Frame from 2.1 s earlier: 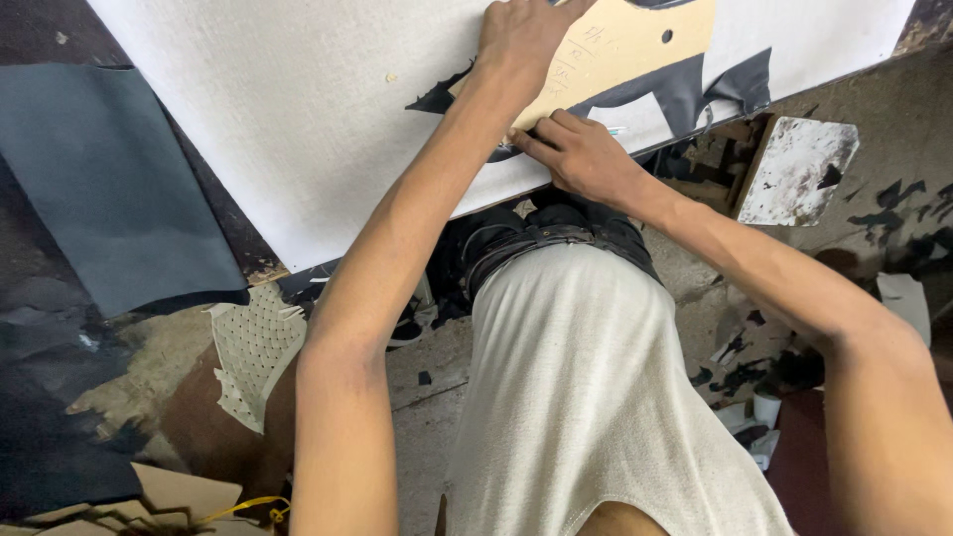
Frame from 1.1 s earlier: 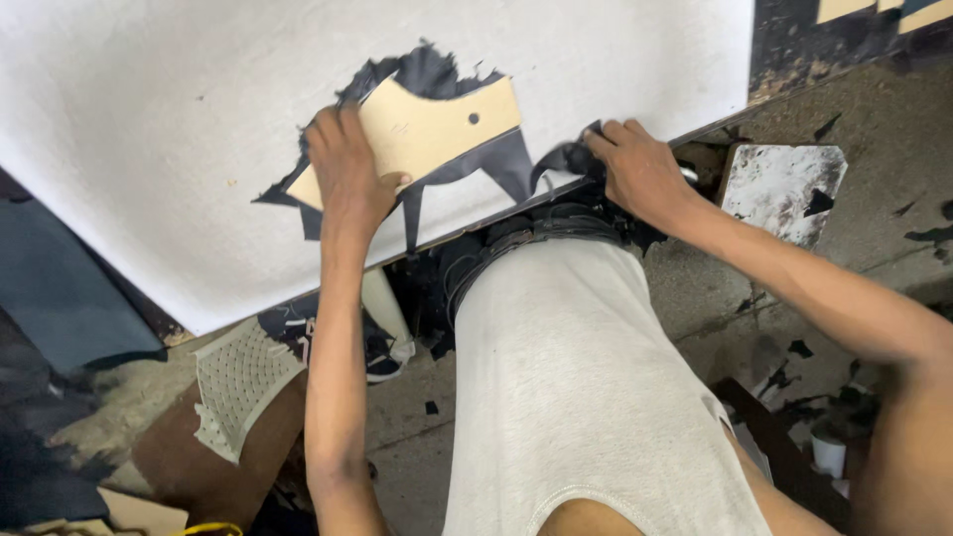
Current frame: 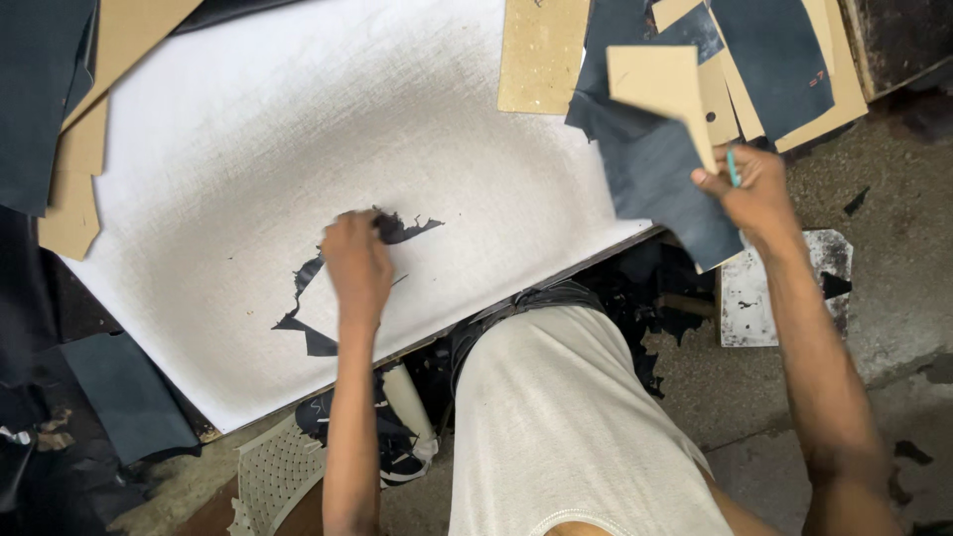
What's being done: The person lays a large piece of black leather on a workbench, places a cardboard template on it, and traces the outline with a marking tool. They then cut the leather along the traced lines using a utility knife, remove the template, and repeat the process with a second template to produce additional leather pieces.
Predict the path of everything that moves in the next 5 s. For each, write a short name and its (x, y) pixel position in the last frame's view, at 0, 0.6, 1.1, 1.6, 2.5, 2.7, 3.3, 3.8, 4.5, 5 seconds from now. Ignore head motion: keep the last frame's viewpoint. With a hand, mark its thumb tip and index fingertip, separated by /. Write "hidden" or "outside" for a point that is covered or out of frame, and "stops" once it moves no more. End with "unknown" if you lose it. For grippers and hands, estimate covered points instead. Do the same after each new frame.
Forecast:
small curved cardboard template with a hole: (666, 86) (712, 41) hidden hidden hidden hidden hidden hidden hidden hidden
cut dark leather piece: (677, 186) outside stops
ragged black leather offcut: (316, 268) (320, 318) (341, 294) hidden hidden hidden hidden hidden hidden hidden
teal-handled cutting knife: (733, 167) outside outside outside stops
small rectangular cardboard template with writing: (541, 55) (530, 37) outside outside stops
left hand: (380, 240)/(379, 218) (292, 337)/(285, 332) (359, 305)/(354, 306) (390, 329)/(378, 305) (220, 395)/(204, 382) (155, 401)/(132, 399) (178, 375)/(145, 378) (168, 371)/(136, 374) (174, 385)/(144, 389) (226, 297)/(211, 281)
right hand: (690, 178)/(690, 161) (533, 27)/outside outside (537, 1)/outside (398, 366)/(401, 359) (336, 426)/(318, 425) outside outside outside outside

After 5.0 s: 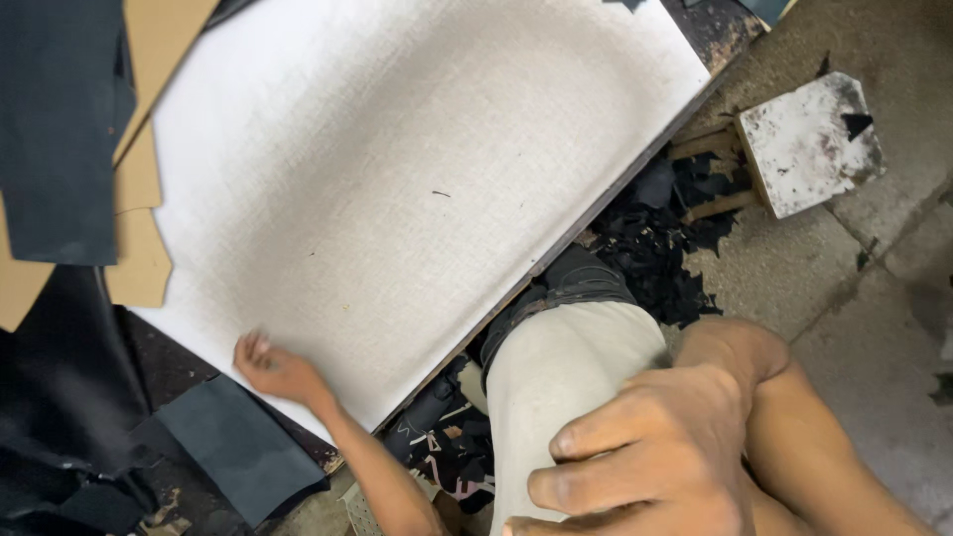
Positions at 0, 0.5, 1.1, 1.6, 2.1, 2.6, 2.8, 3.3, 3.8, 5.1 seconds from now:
large black leather hide: outside outside outside (523, 41) (273, 398) (324, 205) (322, 213) (337, 221) (348, 227) (388, 207)
left hand: (265, 352)/(248, 338) (306, 84)/(302, 78) (216, 175)/(228, 171) (371, 261)/(374, 256) (272, 368)/(247, 362) (342, 330)/(302, 311) (359, 340)/(333, 321) (416, 328)/(408, 317) (410, 318)/(421, 314) outside/(151, 500)
right hand: (536, 522)/(559, 498) (884, 294)/(859, 295) (779, 86)/(789, 57) (553, 65)/outside (588, 76)/(565, 99) (500, 449)/(419, 388) (510, 489)/(439, 415) (598, 496)/(525, 406) (837, 319)/(710, 215) outside/(638, 2)

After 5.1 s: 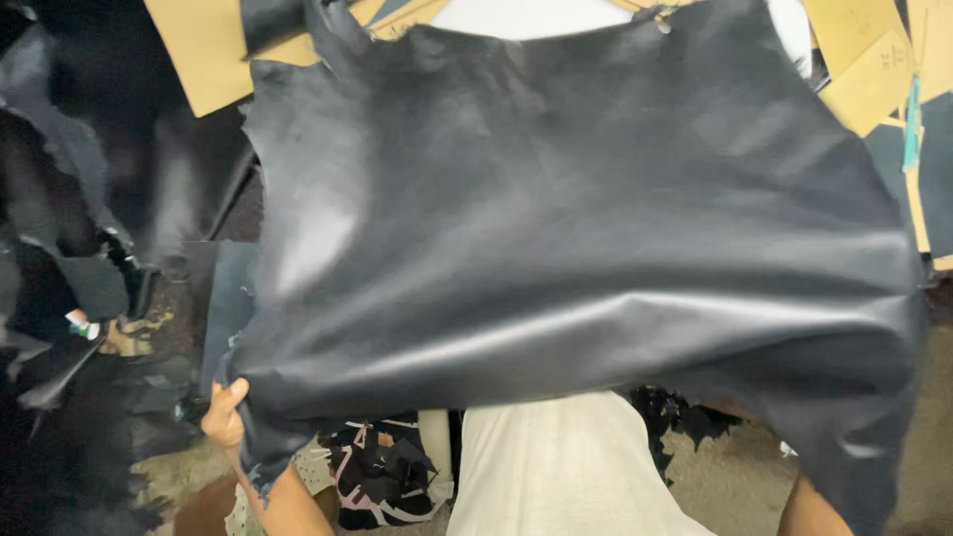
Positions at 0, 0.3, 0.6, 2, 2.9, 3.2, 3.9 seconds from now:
large black leather hide: (573, 223) (536, 246) (532, 211) (539, 218) (462, 237) (462, 243) (517, 216)
left hand: (233, 376)/(244, 335) (279, 367)/(295, 353) (316, 347)/(319, 343) (338, 318)/(335, 327) (335, 323)/(333, 332) (333, 327)/(330, 334) (323, 321)/(323, 331)
right hand: (867, 172)/(840, 179) (896, 314)/(853, 315) (832, 345)/(828, 345) (840, 197)/(860, 195) (402, 255)/(381, 234) (377, 211)/(382, 177) (704, 132)/(733, 95)

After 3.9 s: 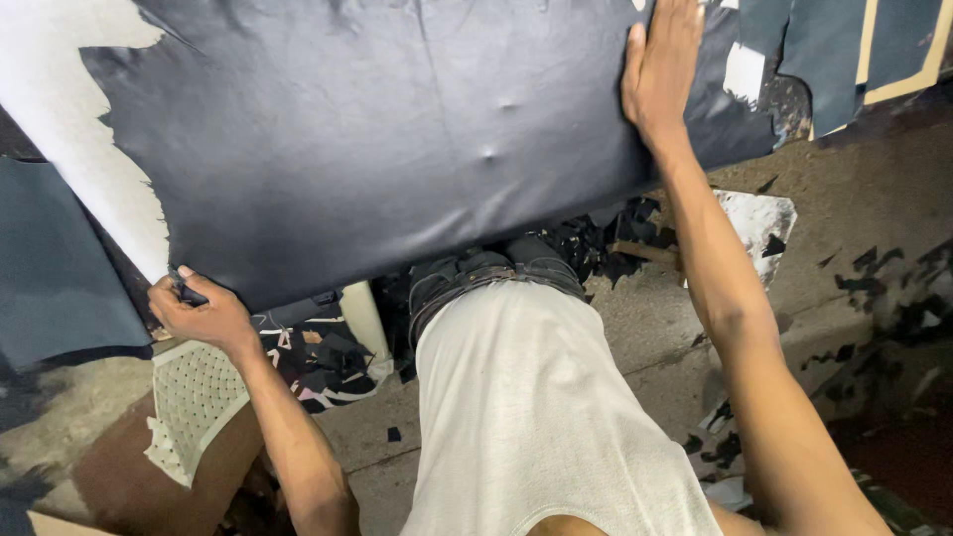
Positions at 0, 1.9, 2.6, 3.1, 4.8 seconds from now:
large black leather hide: (424, 127) (511, 147) (511, 204) (496, 86) (392, 118)
left hand: (179, 266)/(182, 278) (264, 189)/(247, 207) (149, 249)/(99, 221) (263, 205)/(228, 214) (211, 302)/(207, 302)
right hand: (628, 33)/outside (694, 87)/(709, 87) (827, 88)/(834, 70) (743, 43)/(771, 34) unknown

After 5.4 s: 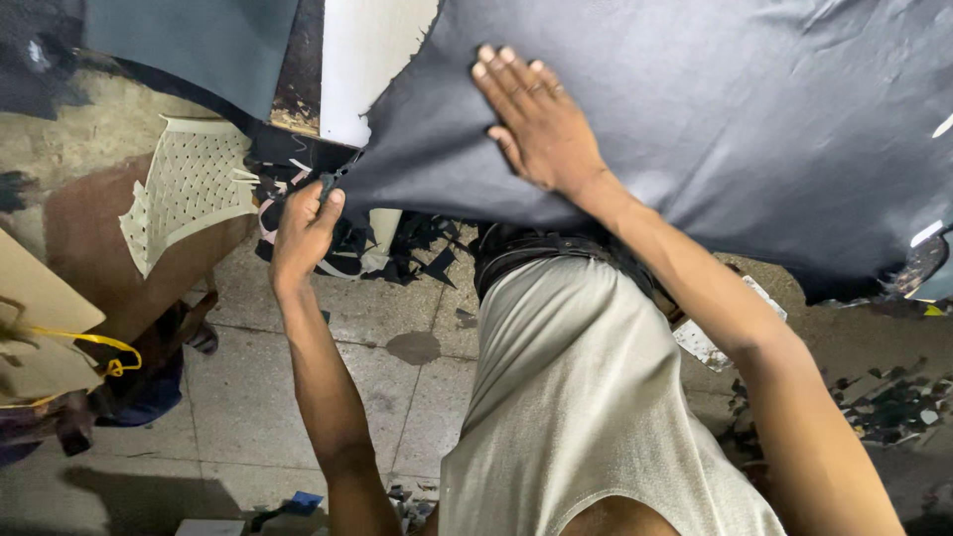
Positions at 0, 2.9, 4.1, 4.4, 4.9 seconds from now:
large black leather hide: (670, 112) (776, 123) (755, 118) (740, 103) (710, 110)
left hand: (343, 190)/(335, 207) outside (456, 108)/(441, 120) (452, 135)/(436, 148) (403, 129)/(399, 118)
right hand: (485, 130)/(476, 68) (900, 8)/(897, 7) outside (933, 140)/outside (492, 208)/(471, 151)

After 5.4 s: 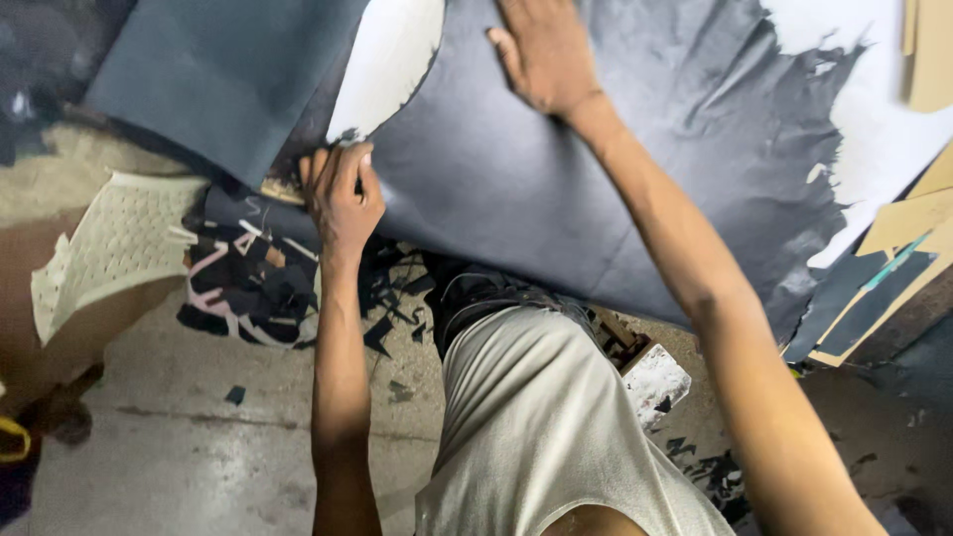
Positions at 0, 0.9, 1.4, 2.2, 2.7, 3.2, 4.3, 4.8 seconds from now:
large black leather hide: (610, 164) (596, 107) (588, 127) (495, 215) (702, 120) stops
large cardboard panel template: hidden outside outside (775, 170) (602, 198) (599, 197) (576, 225) (608, 210)
left hand: (365, 155)/(368, 145) (376, 162)/(378, 151) (374, 168)/(374, 158) (369, 183)/(366, 171) (448, 207)/(436, 157) (447, 207)/(427, 138) (421, 222)/(360, 126) (407, 225)/(342, 131)
right hand: (482, 38)/outside outside outside (829, 307)/(813, 281) (627, 277)/(623, 264) (701, 286)/(710, 283) (730, 452)/(751, 446) (743, 370)/(748, 367)

